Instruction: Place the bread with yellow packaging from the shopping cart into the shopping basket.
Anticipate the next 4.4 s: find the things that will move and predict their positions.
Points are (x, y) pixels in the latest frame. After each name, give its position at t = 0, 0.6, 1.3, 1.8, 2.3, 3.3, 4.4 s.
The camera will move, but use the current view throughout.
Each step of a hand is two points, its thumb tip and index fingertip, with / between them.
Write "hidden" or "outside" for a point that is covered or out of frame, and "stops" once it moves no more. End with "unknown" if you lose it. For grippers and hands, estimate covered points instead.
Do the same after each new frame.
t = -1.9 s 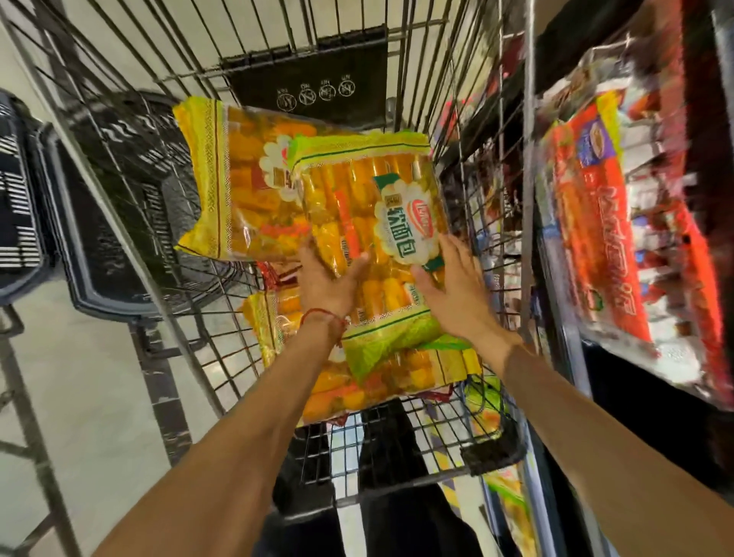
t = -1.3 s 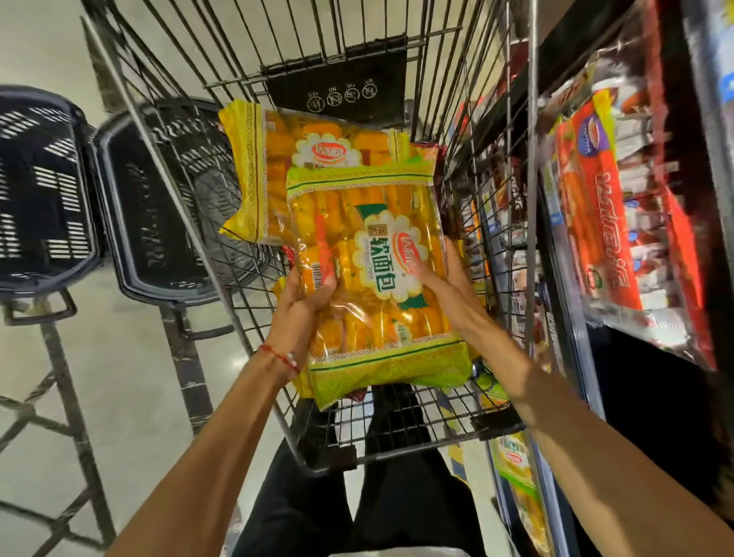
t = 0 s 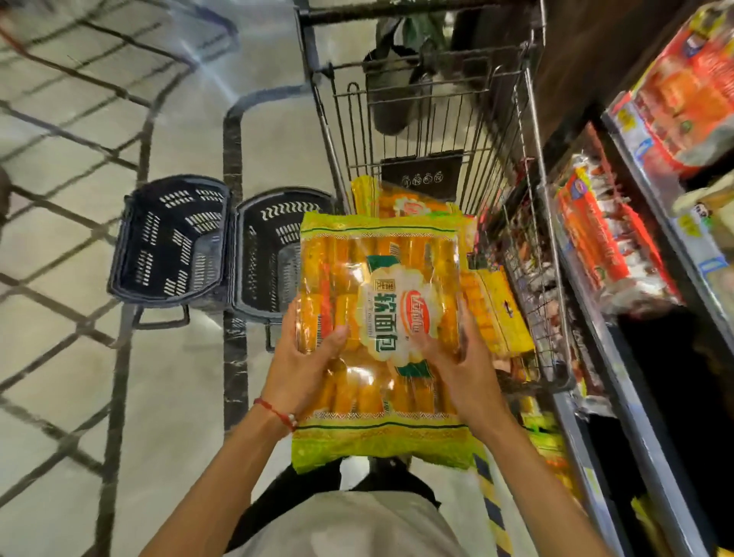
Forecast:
yellow bread bag with green edges: (381, 335) (207, 309) (241, 243) (280, 247) (298, 259) (301, 274) (301, 274)
left hand: (350, 326)/(320, 293) (172, 303)/(166, 282) (217, 240)/(209, 232) (261, 253)/(254, 242) (290, 266)/(280, 260) (250, 241)/(245, 217) (261, 283)/(283, 239)
right hand: (418, 335)/(456, 289) (225, 299)/(271, 262) (254, 228)/(283, 216) (298, 244)/(306, 232) (311, 261)/(321, 251) (274, 235)/(287, 221) (317, 289)/(358, 257)

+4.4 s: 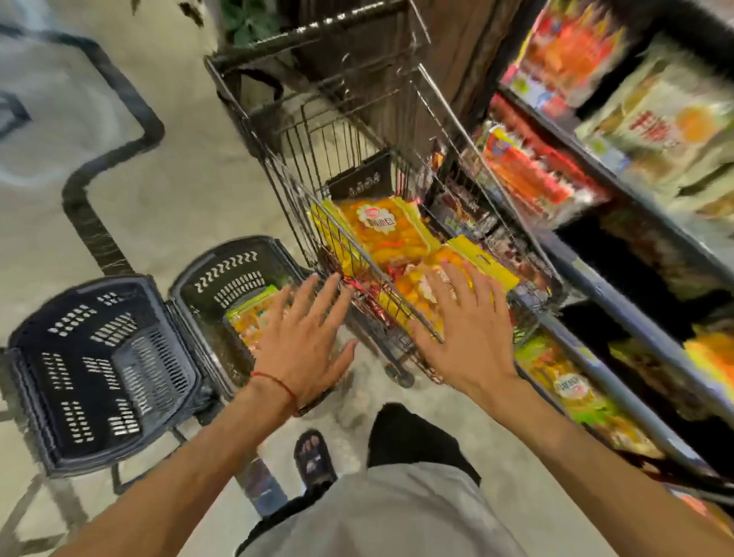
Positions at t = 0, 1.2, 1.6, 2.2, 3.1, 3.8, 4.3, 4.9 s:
yellow bread bag: (447, 287) (447, 287) (447, 287) (444, 293) (468, 278) (506, 321) (442, 443) (293, 347)
left hand: (354, 340)/(343, 289) (485, 287)/(454, 260) (476, 277)/(440, 270) (450, 309)/(404, 316) (471, 289)/(433, 295) (523, 346)/(465, 361) (439, 507)/(347, 520) (261, 372)/(205, 383)
right hand: (417, 315)/(433, 269) (521, 260)/(512, 230) (497, 260)/(487, 237) (469, 277)/(474, 253) (498, 256)/(494, 240) (548, 293)/(528, 254) (505, 410)/(478, 346) (337, 317)/(339, 292)

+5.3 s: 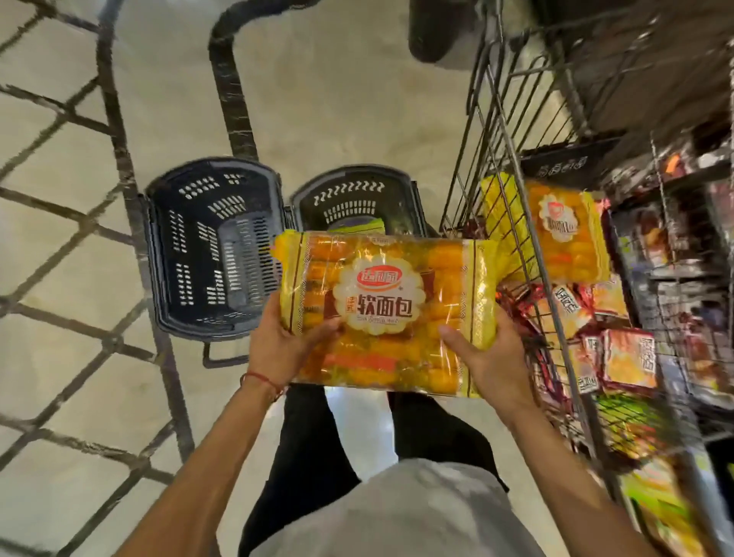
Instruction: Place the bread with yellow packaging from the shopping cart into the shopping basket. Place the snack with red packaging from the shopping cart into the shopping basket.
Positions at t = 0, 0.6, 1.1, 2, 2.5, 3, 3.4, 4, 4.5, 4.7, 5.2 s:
yellow bread bag: (384, 312) (361, 280) (373, 270) (364, 263) stops
left hand: (345, 320)/(301, 288) (336, 269)/(329, 247) (357, 255)/(355, 228) (352, 258)/(356, 222) (346, 273)/(356, 244) (364, 321)/(381, 276) (431, 393)/(450, 337) (660, 439)/(646, 368) (684, 330)/(671, 268) (684, 294)/(663, 240) (611, 241)/(583, 207)
right hand: (437, 328)/(467, 296) (379, 312)/(407, 314) (372, 284)/(392, 297) (358, 286)/(378, 295) (365, 296)/(385, 288) (383, 336)/(414, 311) (485, 408)/(531, 371) (722, 456)/outside outside outside (644, 252)/(645, 220)

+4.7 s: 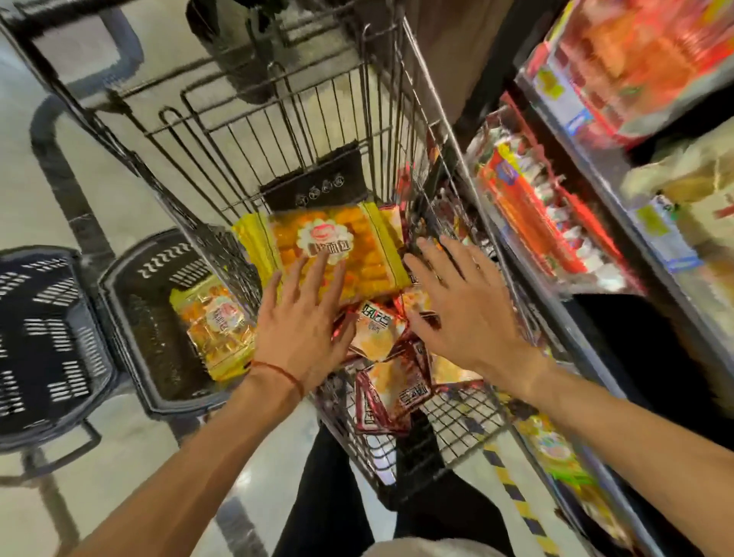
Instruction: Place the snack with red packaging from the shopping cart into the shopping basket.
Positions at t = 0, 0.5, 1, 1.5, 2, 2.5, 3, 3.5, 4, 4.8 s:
yellow bread bag: (323, 253) (323, 253) (324, 255) (350, 250) (390, 293) (394, 433) outside outside (102, 448) (150, 330)
left hand: (355, 312)/(333, 261) (336, 262)/(303, 235) (326, 278)/(260, 259) (347, 262)/(271, 253) (370, 330)/(296, 303) (350, 514)/(267, 461) outside outside (42, 493)/(26, 448) (102, 333)/(112, 297)
right hand: (409, 300)/(416, 252) (389, 260)/(392, 226) (367, 266)/(394, 236) (392, 267)/(414, 235) (454, 328)/(479, 288) (472, 494)/(511, 388) outside/(424, 481) outside/(255, 500) (137, 486)/(197, 399) (151, 350)/(199, 356)

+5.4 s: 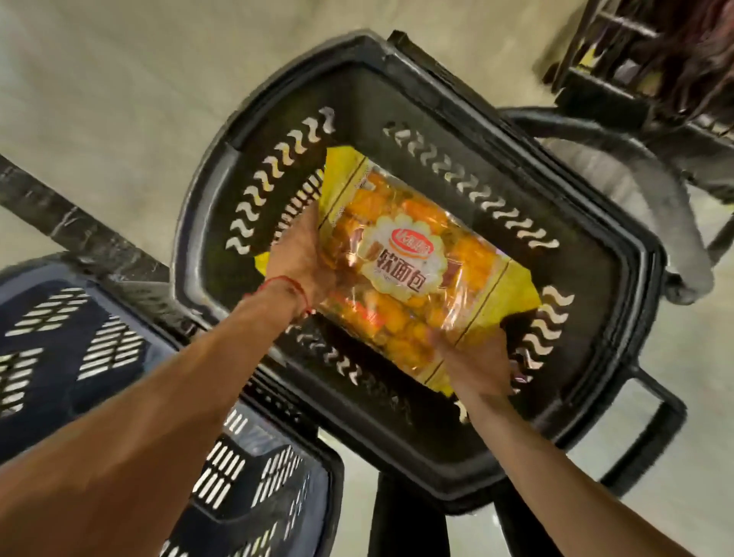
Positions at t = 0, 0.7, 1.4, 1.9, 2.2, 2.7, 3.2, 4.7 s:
yellow bread bag: (401, 272) (388, 279) stops
left hand: (351, 286)/(320, 232) (445, 482)/(386, 317) unknown
right hand: (426, 336)/(462, 320) (584, 511)/(611, 370) unknown

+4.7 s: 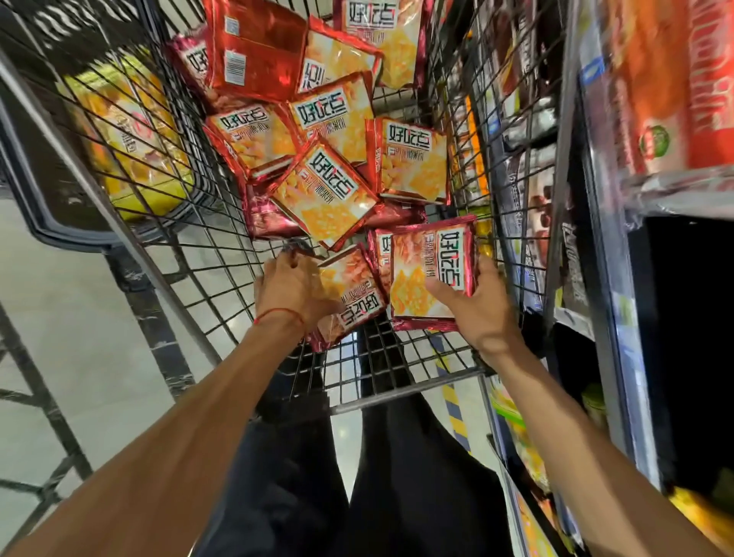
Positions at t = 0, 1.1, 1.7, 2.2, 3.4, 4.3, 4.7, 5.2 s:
red cracker packet: (344, 295) (151, 482) outside outside outside outside outside (14, 169)
red cracker packet: (431, 273) (399, 486) outside outside outside outside outside (66, 161)
left hand: (345, 306)/(312, 267) outside/(135, 416) outside outside outside outside outside (10, 175)/(3, 175)
right hand: (427, 284)/(448, 264) (426, 503)/(449, 441) outside outside outside outside (5, 134)/(19, 128) (70, 166)/(87, 155)

